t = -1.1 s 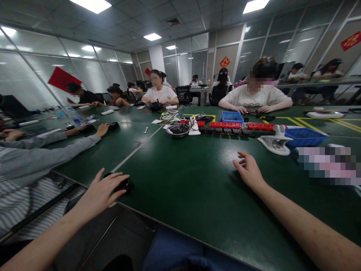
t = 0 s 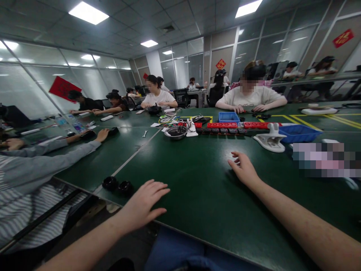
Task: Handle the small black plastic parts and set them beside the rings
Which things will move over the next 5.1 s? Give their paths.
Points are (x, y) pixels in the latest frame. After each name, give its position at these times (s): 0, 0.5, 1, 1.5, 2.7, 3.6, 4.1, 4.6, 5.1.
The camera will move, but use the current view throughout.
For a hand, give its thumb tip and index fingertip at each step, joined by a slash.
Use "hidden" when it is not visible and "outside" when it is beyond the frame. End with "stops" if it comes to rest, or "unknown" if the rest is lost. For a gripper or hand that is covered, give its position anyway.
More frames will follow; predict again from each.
black plastic ring: hidden outside outside outside (223, 161) (221, 159) (222, 160) stops
left hand: (165, 209)/(170, 188) (235, 180)/(229, 164) (235, 176)/(231, 162) (234, 176)/(230, 162) (217, 151)/(219, 149) (225, 165)/(224, 156) stops
right hand: (229, 160)/(230, 153) (235, 154)/(235, 147) outside outside (221, 172)/(218, 157) (221, 170)/(222, 163) (221, 167)/(222, 159) (226, 170)/(222, 163) (224, 171)/(225, 164)

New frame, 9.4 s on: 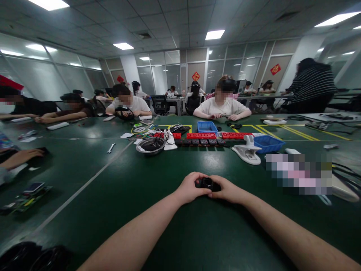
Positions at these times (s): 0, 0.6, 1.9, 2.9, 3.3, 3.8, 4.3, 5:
right hand: (209, 196)/(203, 183) (209, 194)/(204, 184) (212, 197)/(204, 185) (207, 192)/(211, 186) (211, 196)/(205, 186) (211, 196)/(206, 187) (210, 195)/(208, 187) (206, 196)/(203, 179)

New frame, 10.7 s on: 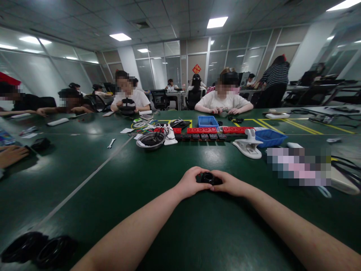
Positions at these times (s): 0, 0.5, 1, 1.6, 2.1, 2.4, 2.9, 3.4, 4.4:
right hand: (211, 189)/(204, 180) (211, 189)/(204, 179) (210, 190)/(205, 179) (207, 190)/(203, 176) (213, 189)/(205, 180) (211, 189)/(205, 180) (208, 187)/(212, 182) (211, 190)/(206, 182) (211, 190)/(208, 181)

